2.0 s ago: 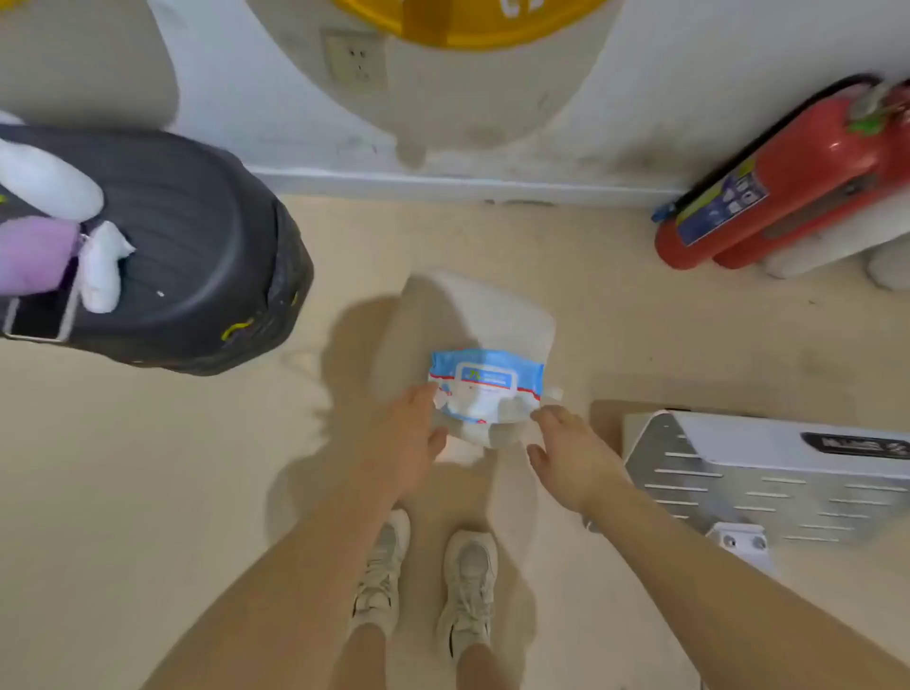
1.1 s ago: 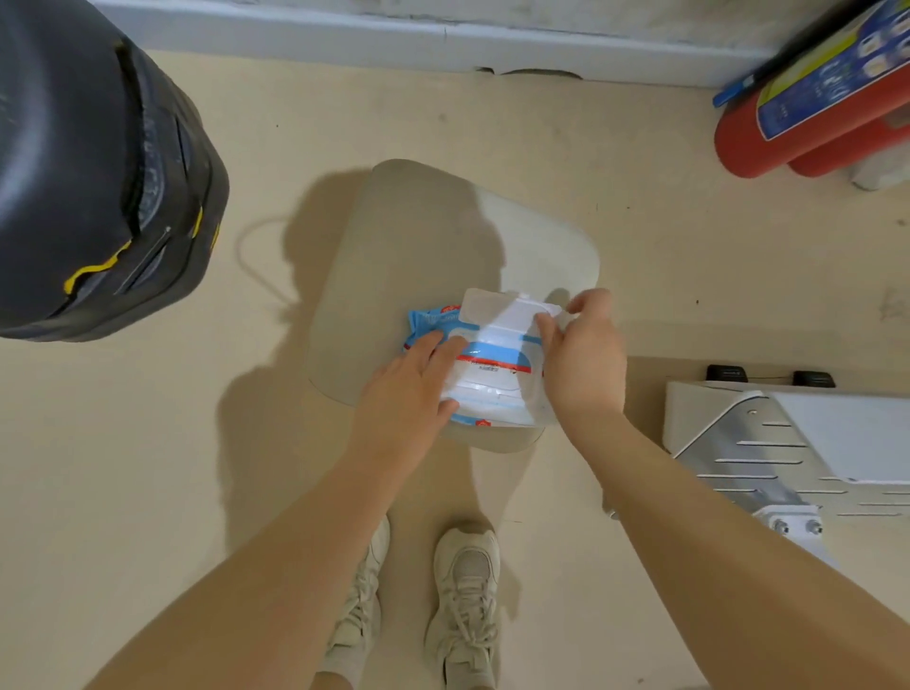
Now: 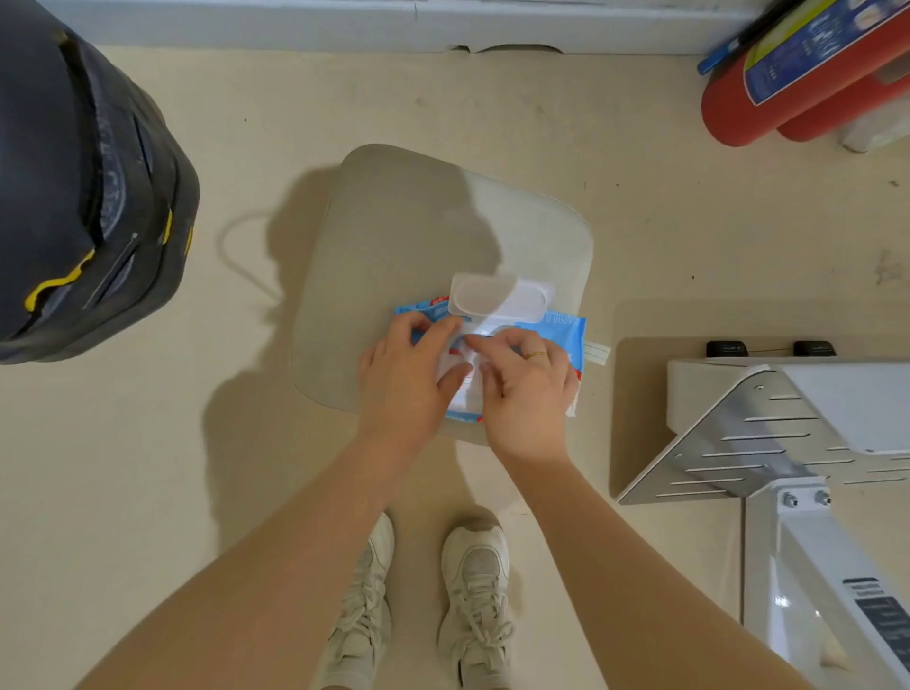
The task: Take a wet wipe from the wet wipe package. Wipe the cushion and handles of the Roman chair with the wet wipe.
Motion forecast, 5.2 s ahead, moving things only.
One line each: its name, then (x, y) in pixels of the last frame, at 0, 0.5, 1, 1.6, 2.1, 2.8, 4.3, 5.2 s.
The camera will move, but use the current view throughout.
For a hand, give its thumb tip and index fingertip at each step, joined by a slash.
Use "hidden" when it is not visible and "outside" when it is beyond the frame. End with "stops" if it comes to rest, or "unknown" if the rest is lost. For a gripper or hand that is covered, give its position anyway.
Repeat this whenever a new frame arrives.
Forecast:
blue and white wet wipe package: (486, 356) (482, 357) (486, 356) (487, 357) (488, 359) (492, 357) (499, 388) (499, 388)
left hand: (463, 359)/(453, 312) (447, 371)/(454, 337) (452, 357)/(453, 311) (453, 357)/(451, 305) (453, 352)/(450, 294) (447, 350)/(441, 323) unknown
right hand: (488, 363)/(466, 339) (515, 375)/(506, 371) (505, 364)/(511, 374) (499, 355)/(498, 368) (498, 361)/(501, 330) (638, 324)/(641, 333) unknown

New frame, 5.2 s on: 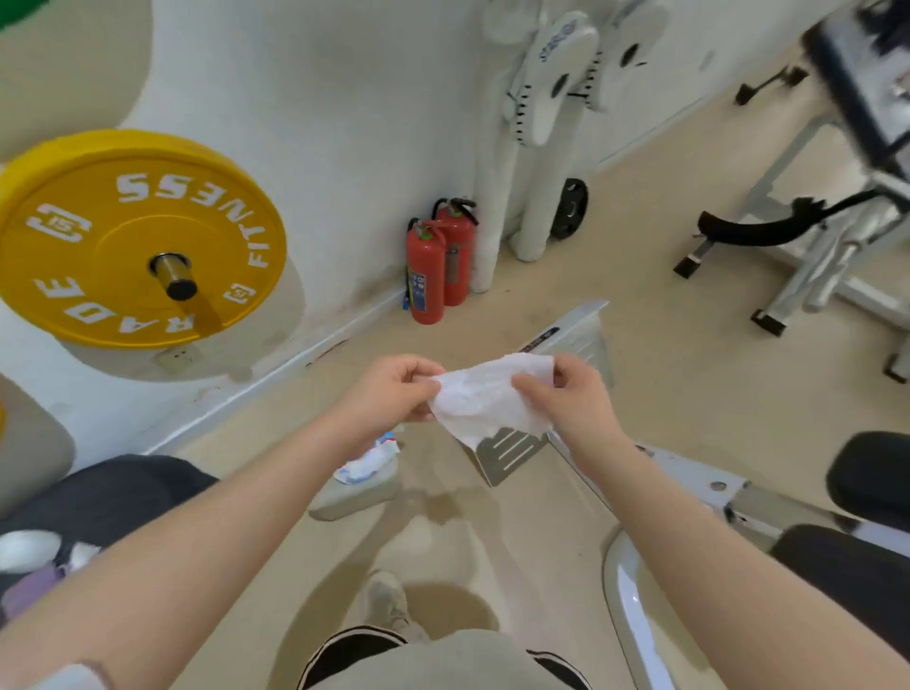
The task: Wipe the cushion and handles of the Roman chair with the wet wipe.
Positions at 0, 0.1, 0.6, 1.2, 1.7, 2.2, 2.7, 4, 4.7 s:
white wet wipe: (489, 398) (544, 436) outside outside outside outside outside (789, 614) (806, 560)
left hand: (434, 387)/(449, 381) (501, 431)/(510, 432) (727, 676)/(738, 666) outside outside outside outside/(880, 633) (873, 624)/(816, 612) (880, 627)/(821, 621)
right hand: (513, 378)/(522, 379) (568, 413)/(575, 413) outside/(787, 667) outside outside outside outside (806, 600)/(776, 617) (825, 545)/(796, 561)

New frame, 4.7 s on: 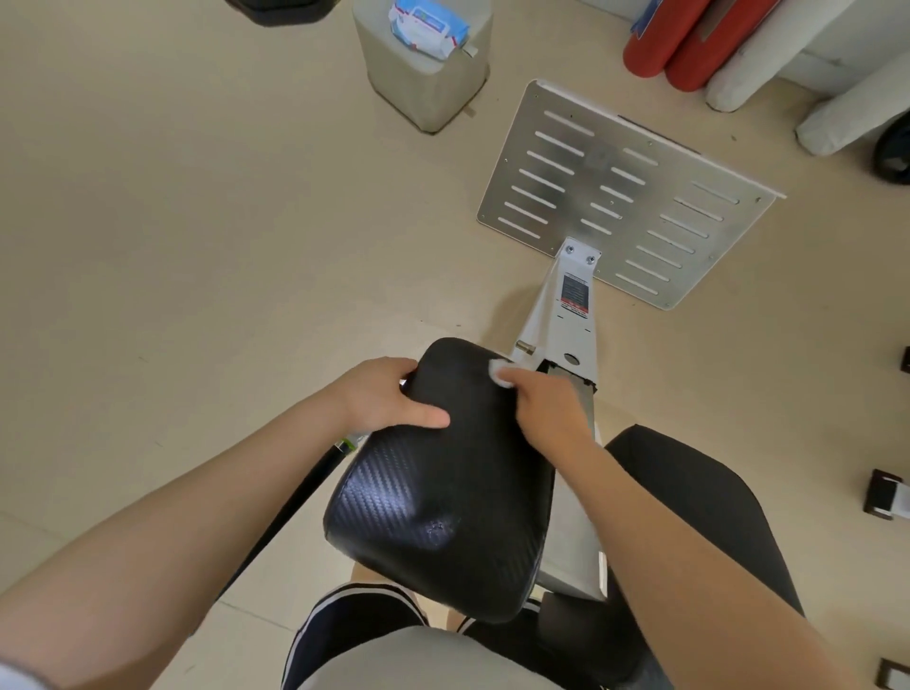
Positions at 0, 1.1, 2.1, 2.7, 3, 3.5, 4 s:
white wet wipe: (500, 373) (440, 365) (456, 350) (502, 355) (389, 371) (441, 357) (484, 367)
left hand: (445, 411)/(434, 378) (416, 418)/(428, 390) (415, 420)/(410, 364) (406, 422)/(422, 390) (406, 419)/(398, 352) (409, 437)/(416, 400) (423, 452)/(421, 378)
right hand: (528, 388)/(495, 367) (452, 380)/(427, 359) (478, 362)/(458, 340) (522, 363)/(502, 344) (411, 370)/(386, 365) (457, 364)/(437, 350) (513, 369)/(484, 354)

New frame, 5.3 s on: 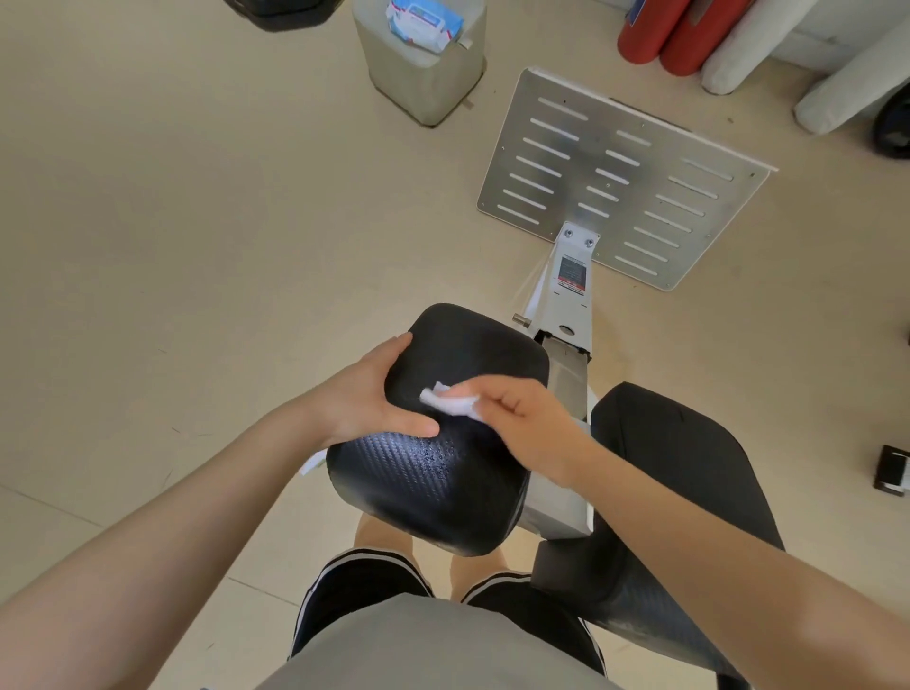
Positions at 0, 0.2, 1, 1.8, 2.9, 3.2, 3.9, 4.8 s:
white wet wipe: (449, 401) (488, 319) (517, 352) (530, 358) (492, 443) (401, 403) (444, 446) (385, 422)
left hand: (444, 435)/(418, 336) (433, 435)/(419, 339) (465, 435)/(439, 331) (460, 432)/(424, 338) (366, 382)/(400, 378) (344, 386)/(386, 393) (327, 404)/(376, 401) (325, 411)/(373, 405)
right hand: (471, 393)/(437, 386) (507, 318)/(483, 306) (536, 351)/(513, 343) (545, 364)/(523, 350) (484, 488)/(475, 441) (389, 427)/(381, 392) (429, 474)/(428, 434) (332, 464)/(358, 424)

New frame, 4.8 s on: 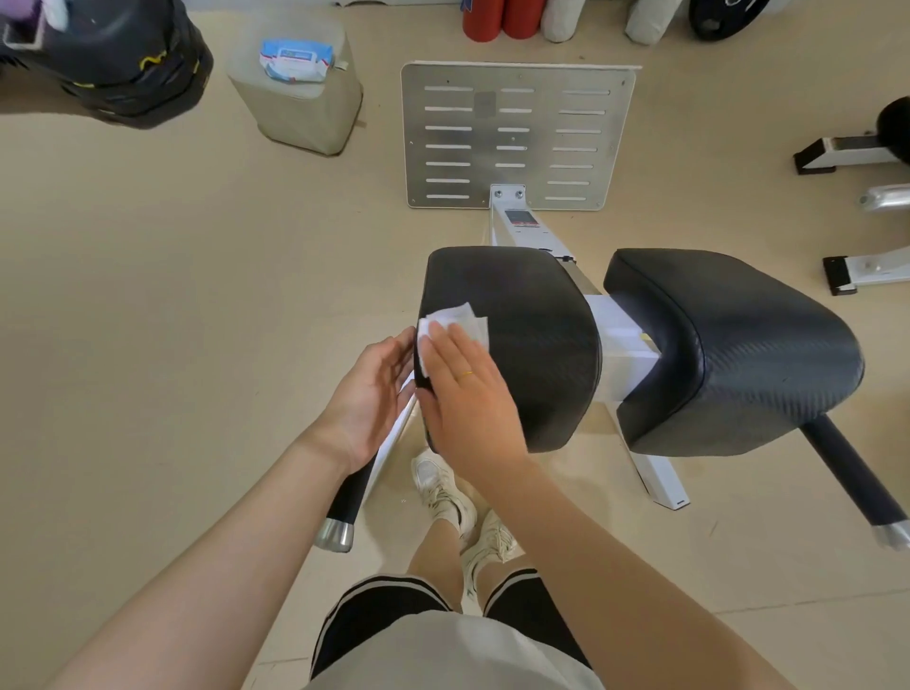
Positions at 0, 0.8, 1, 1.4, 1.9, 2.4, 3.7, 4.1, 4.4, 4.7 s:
white wet wipe: (454, 330) (478, 362) (594, 343) (442, 378) (485, 377) (577, 392) (544, 426) (462, 426) (522, 402) (510, 426)
left hand: (400, 338)/(435, 323) (399, 381)/(421, 346) (407, 385)/(424, 348) (376, 396)/(423, 369) (375, 405)/(425, 384) (407, 446)/(439, 407) (425, 443)/(437, 409) (432, 458)/(425, 406) (445, 448)/(424, 405) (446, 453)/(418, 406)
right hand: (424, 387)/(429, 345) (455, 438)/(466, 371) (549, 405)/(581, 344) (408, 449)/(423, 389) (437, 418)/(466, 374) (529, 428)/(570, 379) (503, 444)/(536, 414) (461, 442)/(450, 433) (548, 417)/(550, 395) (491, 457)/(518, 409)

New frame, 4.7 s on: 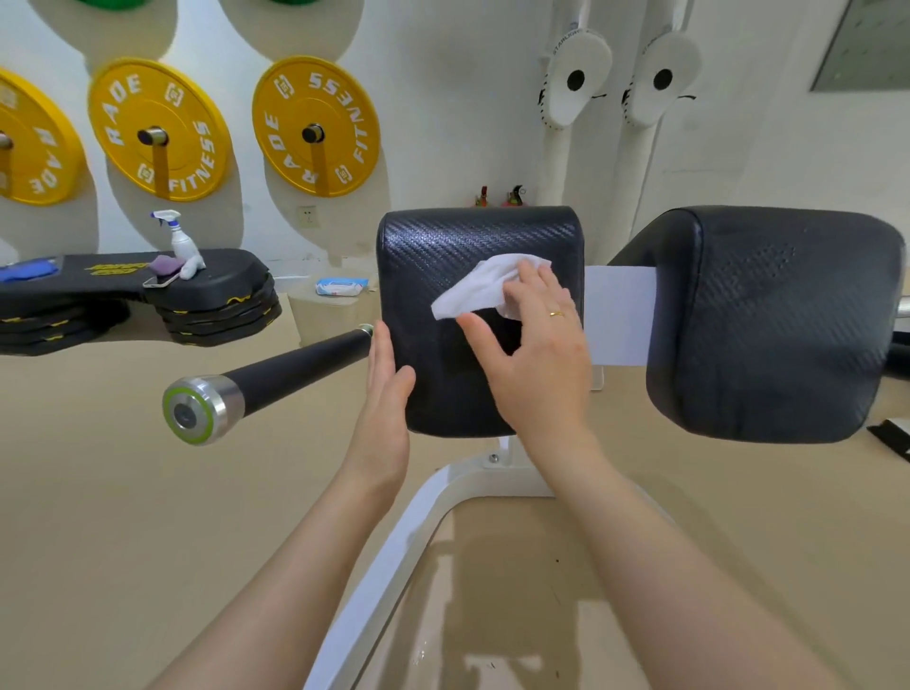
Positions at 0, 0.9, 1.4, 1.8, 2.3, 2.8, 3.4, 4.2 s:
white wet wipe: (486, 286) (592, 296) (521, 421) (517, 247) (381, 298) (633, 270) (602, 364) (371, 285)
right hand: (463, 312)/(500, 300) (585, 282)/(591, 261) (527, 450)/(486, 442) (533, 269)/(516, 246) (398, 303)/(384, 280) (643, 251)/(636, 243) (625, 349)/(615, 340) (380, 257)/(368, 284)

